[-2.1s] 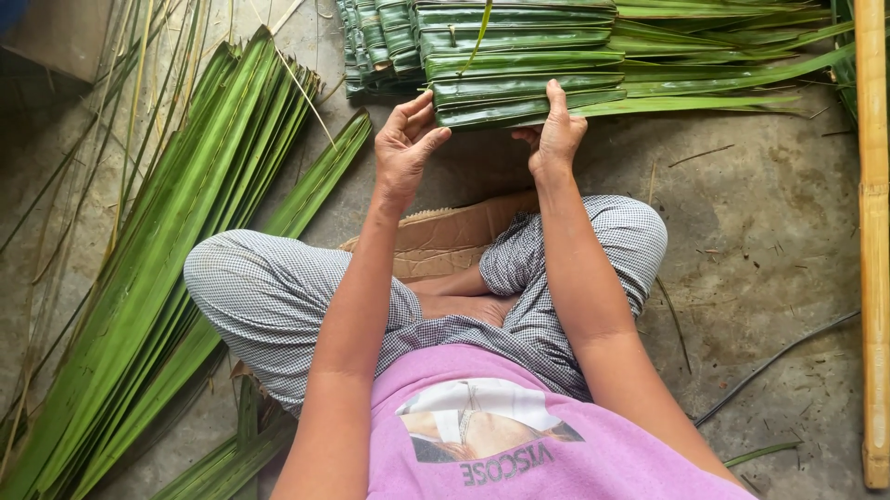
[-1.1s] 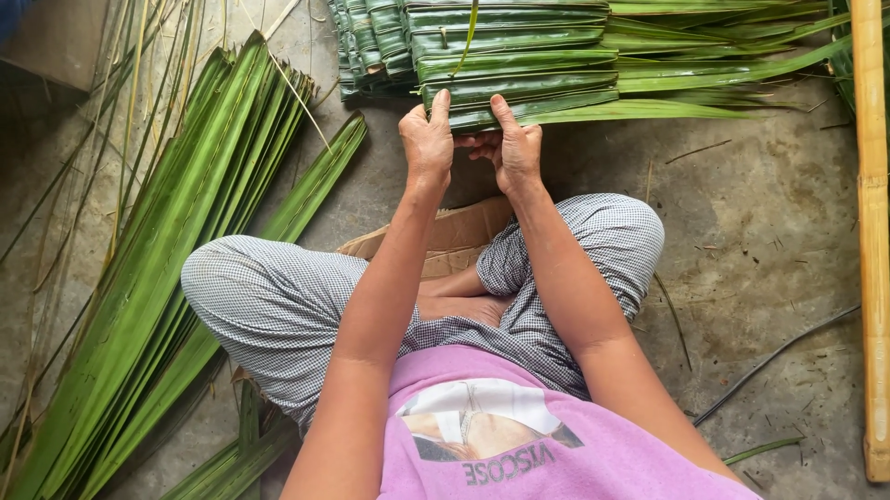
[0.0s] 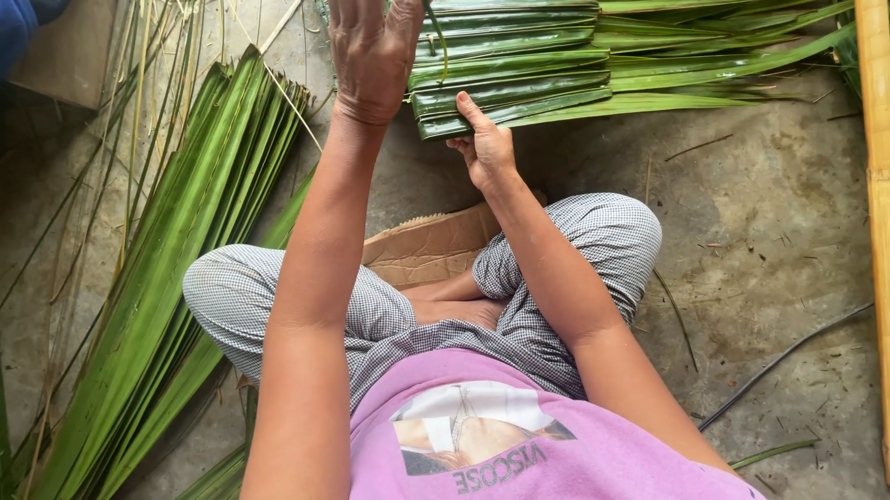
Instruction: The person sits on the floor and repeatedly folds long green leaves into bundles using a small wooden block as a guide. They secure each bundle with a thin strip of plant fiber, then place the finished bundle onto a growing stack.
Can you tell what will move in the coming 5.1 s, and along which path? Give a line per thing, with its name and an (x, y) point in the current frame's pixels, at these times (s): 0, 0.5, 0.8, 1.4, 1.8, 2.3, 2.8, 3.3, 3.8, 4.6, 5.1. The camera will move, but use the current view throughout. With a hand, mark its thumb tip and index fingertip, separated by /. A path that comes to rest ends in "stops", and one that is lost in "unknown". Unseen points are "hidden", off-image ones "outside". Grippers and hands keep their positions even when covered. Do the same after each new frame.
thin plant fiber strip: (446, 56) (437, 77) (441, 80) (446, 81) (447, 82) (456, 96) (457, 116) (459, 108) (458, 106) (457, 145) (457, 151)

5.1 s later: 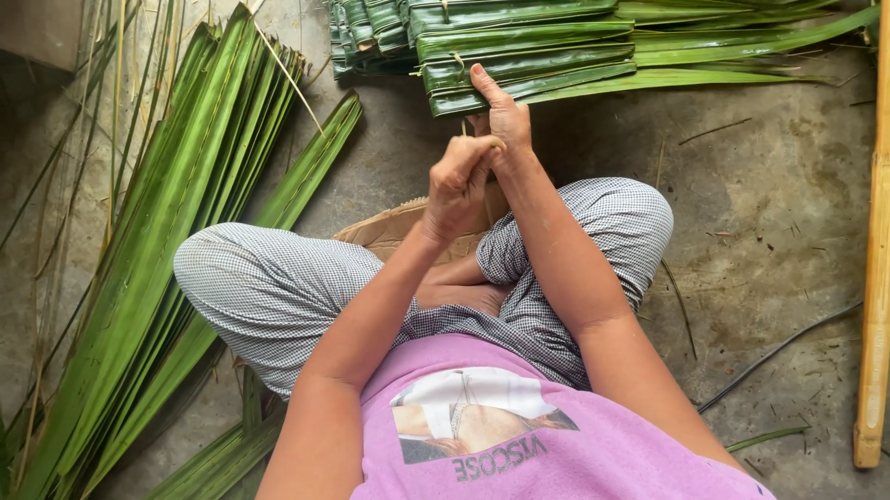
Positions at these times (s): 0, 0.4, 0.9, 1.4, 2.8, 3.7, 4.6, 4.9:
folded green leaf bundle: (587, 49) (585, 48) (584, 48) (584, 45) (584, 54) (590, 51) (599, 53) (605, 52)
thin plant fiber strip: (464, 129) (465, 141) (465, 145) (456, 67) (450, 63) hidden (456, 84) (459, 82)
left hand: (492, 152)/(501, 146) (505, 171)/(511, 165) (511, 173)/(517, 170) (522, 102)/(531, 68) (438, 72)/(415, 45) (465, 56)/(478, 46) (518, 20)/(511, 32) (541, 48)/(534, 55)
right hand: (470, 66)/(470, 77) (471, 68)/(475, 74) (469, 68)/(476, 71) (482, 90)/(476, 68) (470, 67)/(465, 72) (468, 79)/(471, 87) (460, 109)/(463, 109) (459, 105)/(468, 97)

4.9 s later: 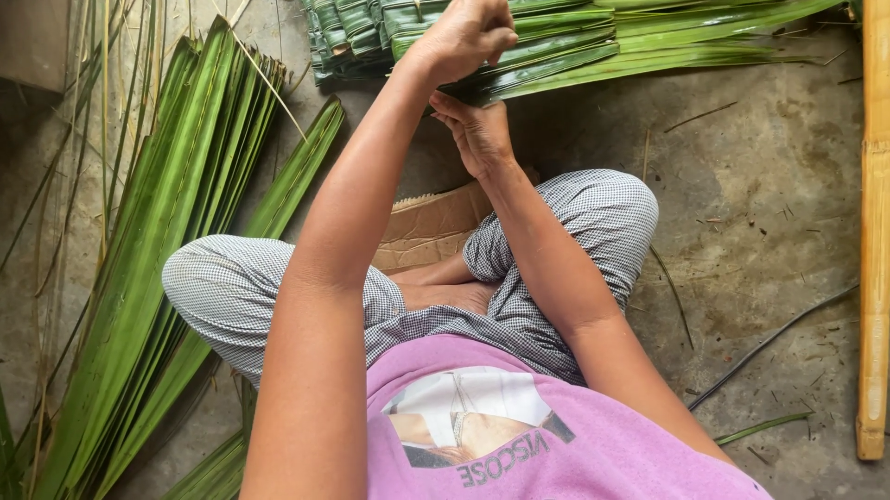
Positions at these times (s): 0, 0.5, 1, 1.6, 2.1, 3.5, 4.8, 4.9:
thin plant fiber strip: (432, 77) (435, 72) (437, 66) (437, 90) (431, 91) (433, 94) (437, 96) (447, 125)
left hand: (512, 38)/(505, 46) (518, 85)/(515, 87) (473, 125)/(471, 126) (427, 116)/(437, 101) (421, 80)/(404, 56) (423, 98)/(410, 125) (428, 109)/(401, 110) (414, 108)/(395, 111)
right hand: (433, 99)/(442, 90) (437, 96)/(452, 97) (477, 74)/(471, 86) (444, 79)/(443, 80) stops

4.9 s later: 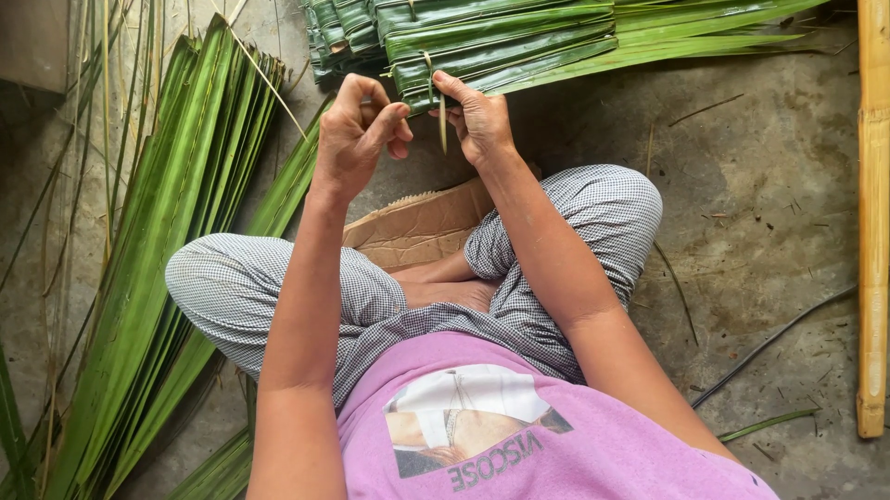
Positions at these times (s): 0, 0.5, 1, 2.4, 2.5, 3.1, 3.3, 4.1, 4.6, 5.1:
thin plant fiber strip: (442, 122) (445, 123) (429, 82) (435, 95) (435, 96) (433, 93) (433, 93) (431, 87) (435, 90) (437, 92)
left hand: (406, 107)/(386, 110) (434, 151)/(439, 131) (425, 64)/(410, 75) (434, 110)/(427, 91) (434, 110)/(427, 91) (431, 107)/(423, 98) (431, 106)/(422, 102) (431, 92)/(420, 80) (429, 96)/(424, 86) (441, 97)/(427, 102)

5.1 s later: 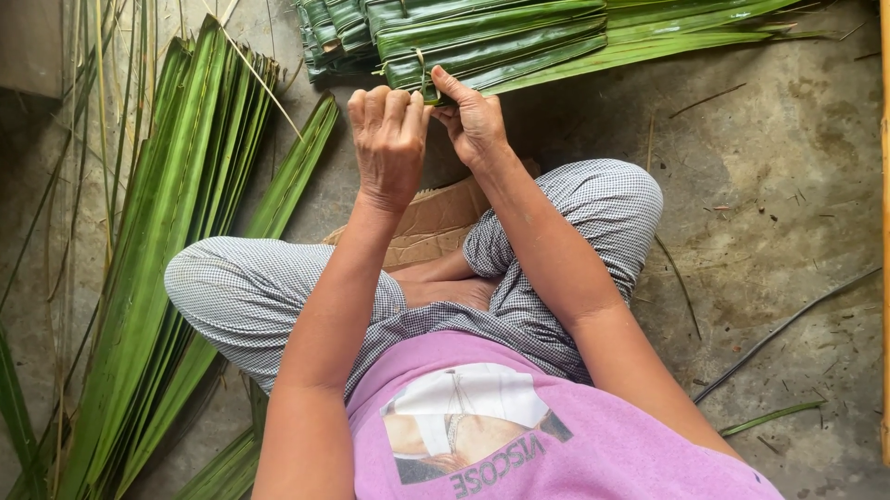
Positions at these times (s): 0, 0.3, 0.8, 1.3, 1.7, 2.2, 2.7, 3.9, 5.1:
folded green leaf bundle: (555, 36) (557, 36) (553, 36) (556, 36) (558, 34) (561, 30) (560, 31) (522, 14) (532, 81)
thin plant fiber strip: (428, 92) (428, 92) (428, 85) (430, 76) (431, 69) (433, 60) (429, 50) (437, 39) (437, 39)
left hand: (431, 97)/(417, 102) (429, 107)/(418, 95) (427, 92)/(420, 75) (421, 80)/(422, 90) (417, 77)/(427, 75) (437, 27)/(430, 26) (435, 6)/(430, 3) (265, 140)/(273, 138) (101, 163)/(116, 139)
right hand: (433, 72)/(435, 78) (434, 73)/(434, 79) (435, 72)/(434, 80) (436, 72)/(433, 78) (438, 77)/(459, 101) (442, 65)/(436, 80) (428, 74)/(429, 77) (435, 91)/(410, 103) (435, 142)/(443, 133)

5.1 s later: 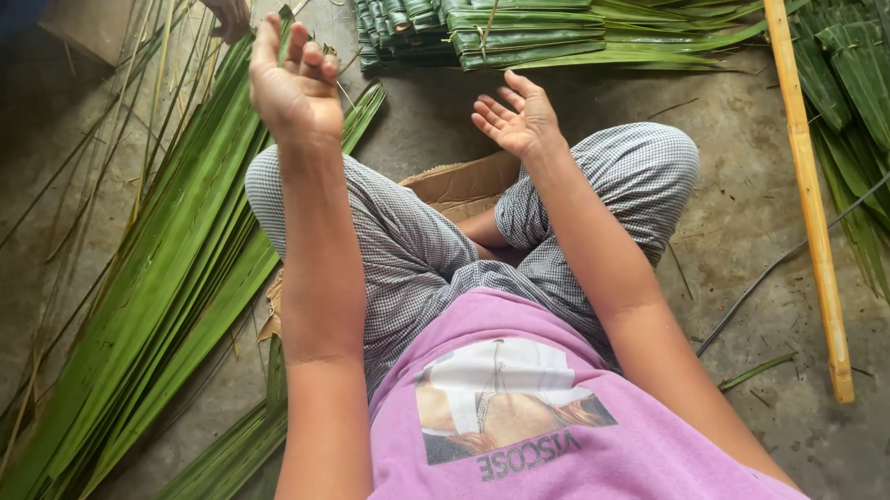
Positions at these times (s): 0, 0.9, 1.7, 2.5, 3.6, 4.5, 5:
folded green leaf bundle: (584, 31) outside outside (486, 1) outside stops
thin plant fiber strip: (489, 24) outside outside outside outside stops
left hand: (269, 27)/(275, 19) (391, 58)/(398, 63) (395, 53)/(399, 56) (376, 41)/(381, 44) (369, 53)/(376, 58) (247, 51)/(252, 56) (267, 36)/(272, 39)
right hand: (508, 74)/(499, 87) outside outside/(476, 0) outside (493, 35)/(490, 37) (588, 25)/(597, 1) (566, 27)/(568, 9)

